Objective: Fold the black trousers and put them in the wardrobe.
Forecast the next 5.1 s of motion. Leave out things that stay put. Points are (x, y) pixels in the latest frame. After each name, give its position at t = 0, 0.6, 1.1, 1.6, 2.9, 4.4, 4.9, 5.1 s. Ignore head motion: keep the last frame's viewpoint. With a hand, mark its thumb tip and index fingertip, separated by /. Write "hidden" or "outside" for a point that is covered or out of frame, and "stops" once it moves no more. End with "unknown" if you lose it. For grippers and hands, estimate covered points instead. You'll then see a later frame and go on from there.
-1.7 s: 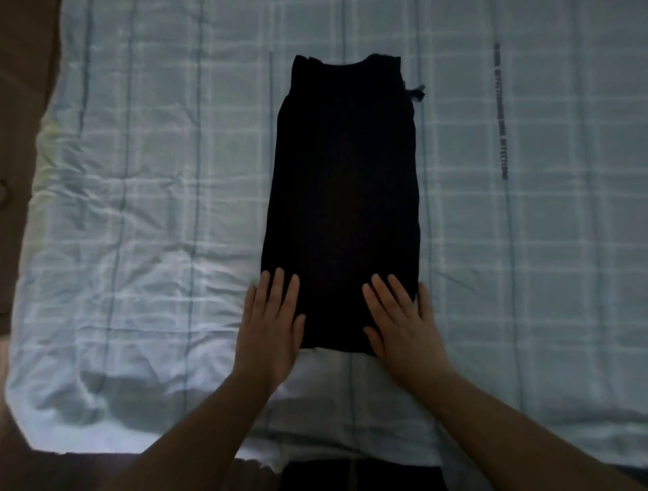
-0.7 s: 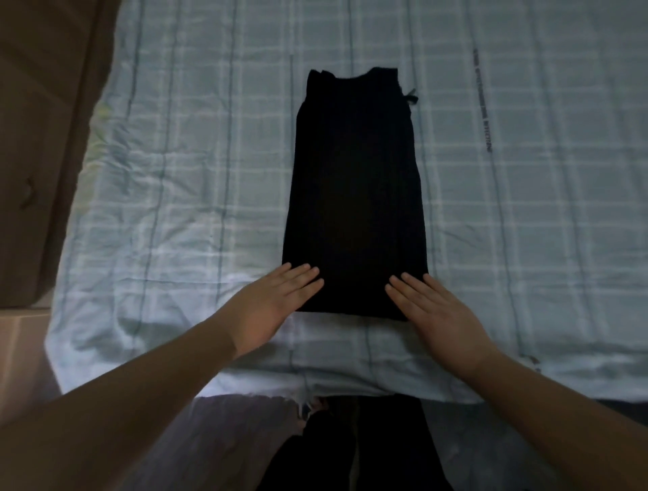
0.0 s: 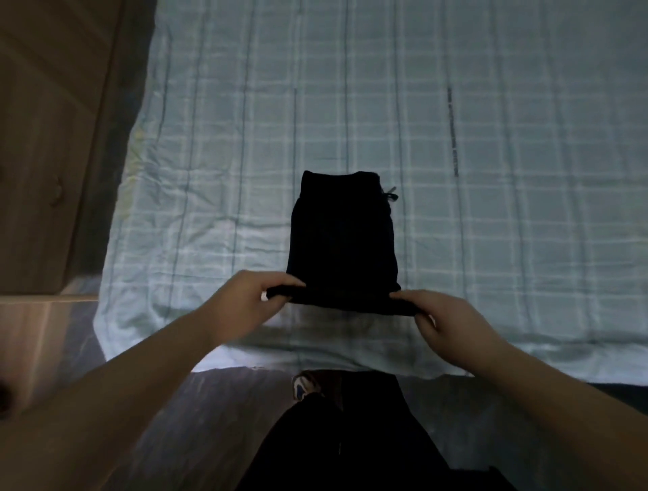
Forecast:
black trousers: (342, 248) (347, 201) (344, 196) (350, 192) (186, 206) hidden hidden hidden
left hand: (280, 298)/(304, 284) (301, 174)/(293, 162) (329, 207)/(323, 184) (315, 204)/(304, 178) (154, 232)/(163, 230) unknown
right hand: (417, 311)/(392, 292) (388, 171)/(383, 167) (353, 207)/(354, 183) (376, 200)/(391, 176) (266, 189)/(261, 170) unknown

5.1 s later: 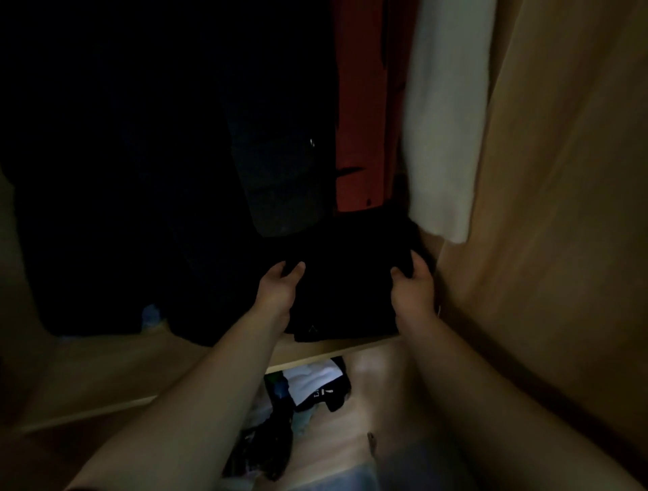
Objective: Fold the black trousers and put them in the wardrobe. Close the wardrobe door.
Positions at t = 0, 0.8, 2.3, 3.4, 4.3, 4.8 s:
wooden wardrobe door: (562, 233) (562, 233) (562, 233) outside (455, 425) (245, 331)
left hand: (304, 261)/(299, 260) (346, 273)/(335, 247) (332, 304)/(326, 271) outside outside outside/(112, 449)
right hand: (395, 268)/(402, 245) (349, 268)/(352, 246) (353, 303)/(358, 270) outside outside (229, 474)/(243, 393)

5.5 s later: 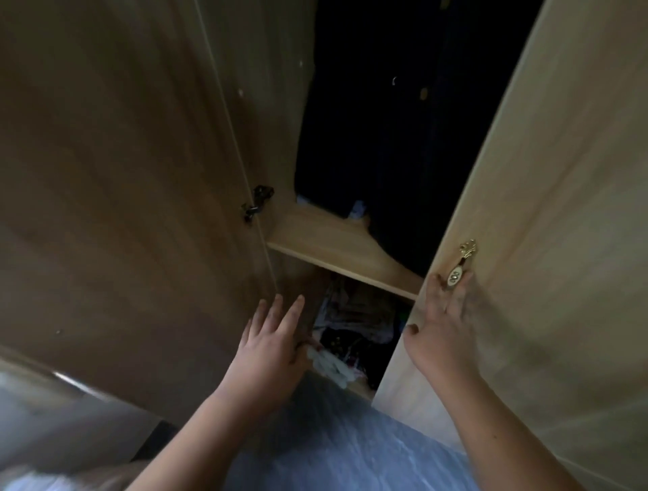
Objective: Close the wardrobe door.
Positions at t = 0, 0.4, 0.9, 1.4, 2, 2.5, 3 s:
wooden wardrobe door: (542, 253) outside outside outside outside outside outside
wooden wardrobe door: (122, 202) (122, 202) (122, 202) (22, 201) (259, 201) (329, 156) (335, 146)
left hand: (307, 344)/(297, 293) (239, 388)/(234, 323) (52, 445)/(15, 383) (63, 391)/(38, 325) (256, 419)/(258, 343) (387, 335)/(397, 276) (404, 293)/(420, 240)
right hand: (411, 324)/(441, 273) (315, 370)/(325, 314) (154, 405)/(162, 349) (181, 422)/(200, 363) (325, 417)/(344, 357) (443, 354)/(459, 297) (444, 315)/(466, 259)

